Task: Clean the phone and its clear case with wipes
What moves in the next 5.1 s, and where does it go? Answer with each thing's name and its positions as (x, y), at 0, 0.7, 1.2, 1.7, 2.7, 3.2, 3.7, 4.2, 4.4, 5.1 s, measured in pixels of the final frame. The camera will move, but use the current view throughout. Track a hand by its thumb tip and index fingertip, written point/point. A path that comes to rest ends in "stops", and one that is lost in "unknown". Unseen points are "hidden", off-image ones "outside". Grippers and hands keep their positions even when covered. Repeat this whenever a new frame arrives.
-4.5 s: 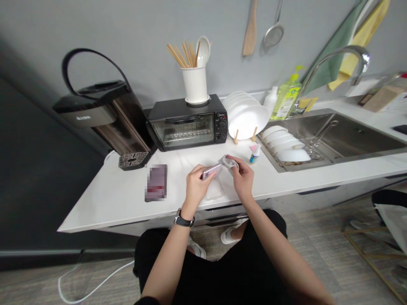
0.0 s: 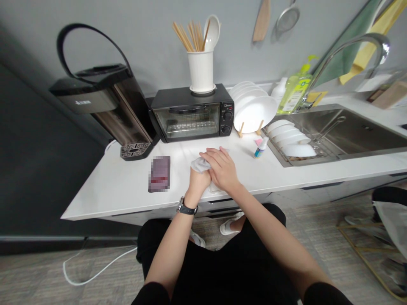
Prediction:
lilac smartphone with black screen: hidden (213, 160) (211, 159) (199, 178) (200, 179) (200, 179) (198, 175) (197, 179) (199, 176) (196, 181)
white wipe: (200, 164) (216, 157) (223, 152) (243, 157) (195, 178) (198, 163) (193, 186) (195, 162) (189, 177) (191, 165)
right hand: (210, 166)/(200, 156) (223, 157)/(214, 153) (230, 151)/(222, 147) (240, 162)/(237, 152) (184, 209)/(190, 174) (187, 181)/(198, 157) (186, 218)/(195, 181) (185, 182)/(197, 158) (181, 205)/(190, 172) (183, 187)/(194, 162)

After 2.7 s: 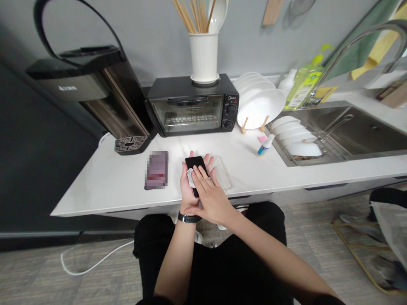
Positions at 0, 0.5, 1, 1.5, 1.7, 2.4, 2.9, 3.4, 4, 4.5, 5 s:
white wipe: (195, 177) (199, 160) (193, 186) (195, 159) (189, 175) (191, 162) (197, 181) (187, 175) (196, 159) (198, 183) (189, 168)
right hand: (182, 210)/(190, 172) (186, 180)/(199, 154) (185, 219)/(195, 180) (184, 180)/(198, 155) (180, 206)/(190, 170) (182, 186)/(194, 159) (191, 209)/(202, 175) (179, 210)/(188, 172) (185, 182)/(198, 157) (190, 217)/(202, 180) (178, 201)/(188, 167)

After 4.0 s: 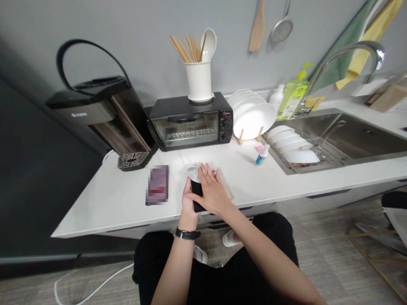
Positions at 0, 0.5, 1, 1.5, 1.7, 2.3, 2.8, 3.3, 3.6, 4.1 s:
white wipe: (195, 172) (198, 196) (188, 181) (201, 176) (192, 175) (202, 179) (194, 201) (197, 172) (190, 199) (193, 175)
left hand: (190, 177)/(200, 167) (189, 175)/(197, 167) (182, 186)/(188, 171) (189, 176)/(198, 167) (189, 179)/(198, 169) (190, 175)/(200, 166) (188, 178)/(195, 169) (190, 179)/(196, 169) (186, 180)/(195, 170) (185, 182)/(196, 169)
right hand: (185, 195)/(197, 169) (191, 232)/(202, 192) (178, 216)/(188, 180) (191, 202)/(204, 175) (183, 199)/(194, 172) (190, 201)/(202, 175) (186, 246)/(197, 196) (186, 195)/(200, 169) (183, 236)/(191, 192) (181, 200)/(194, 172)

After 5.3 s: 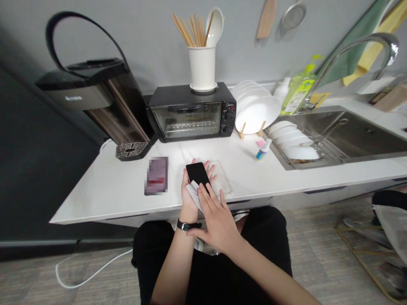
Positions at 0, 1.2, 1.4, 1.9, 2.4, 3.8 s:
white wipe: (195, 194) (194, 165) (188, 182) (199, 166) (198, 192) (189, 193)
right hand: (185, 228)/(197, 189) (182, 190)/(195, 164) (177, 220)/(189, 181) (186, 189)/(201, 165) (190, 223)/(201, 186) (181, 234)/(190, 190)

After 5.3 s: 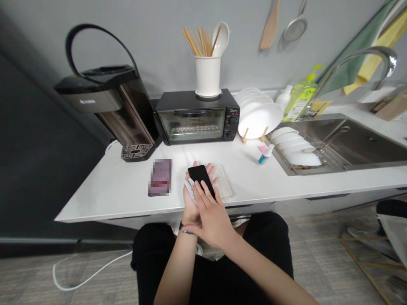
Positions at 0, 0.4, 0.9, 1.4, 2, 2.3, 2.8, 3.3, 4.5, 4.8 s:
white wipe: (191, 189) (201, 169) (199, 188) (191, 188) (194, 170) (195, 198) (190, 187) (199, 169) (202, 179) (193, 184)
left hand: (188, 175)/(197, 164) (192, 171)/(201, 162) (190, 171)/(199, 161) (189, 178)/(197, 166) (190, 174)/(199, 163) (190, 171)/(198, 162) (183, 187)/(193, 171) (193, 174)/(204, 164) (195, 170)/(205, 160) (189, 173)/(198, 164)
right hand: (181, 224)/(193, 186) (190, 190)/(203, 166) (190, 222)/(203, 184) (182, 222)/(193, 184) (185, 195)/(199, 166) (188, 232)/(200, 191) (180, 217)/(193, 179) (188, 195)/(203, 167) (194, 203)/(208, 173) (184, 213)/(197, 178)

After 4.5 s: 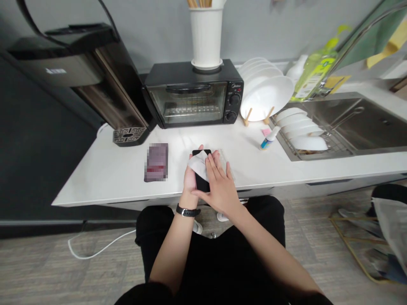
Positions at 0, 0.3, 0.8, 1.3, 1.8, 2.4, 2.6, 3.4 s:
lilac smartphone with black screen: (202, 172) (202, 167) (198, 170) (198, 170) (211, 173) (223, 166) (222, 161) (222, 162)
white wipe: (199, 164) (189, 170) (191, 158) (240, 166) (258, 155) stops
left hand: (192, 155)/(203, 144) (185, 158)/(195, 148) (187, 162)/(195, 149) (184, 156)/(193, 146) (194, 159)/(202, 151) (208, 159)/(211, 150) (208, 161)/(211, 149) (212, 157)/(212, 148)
right hand: (190, 189)/(205, 158) (180, 199)/(193, 163) (183, 182)/(194, 154) (247, 162)/(241, 159) (213, 203)/(216, 176) (226, 185)/(224, 169) (226, 181)/(222, 166) (228, 180)/(224, 168)

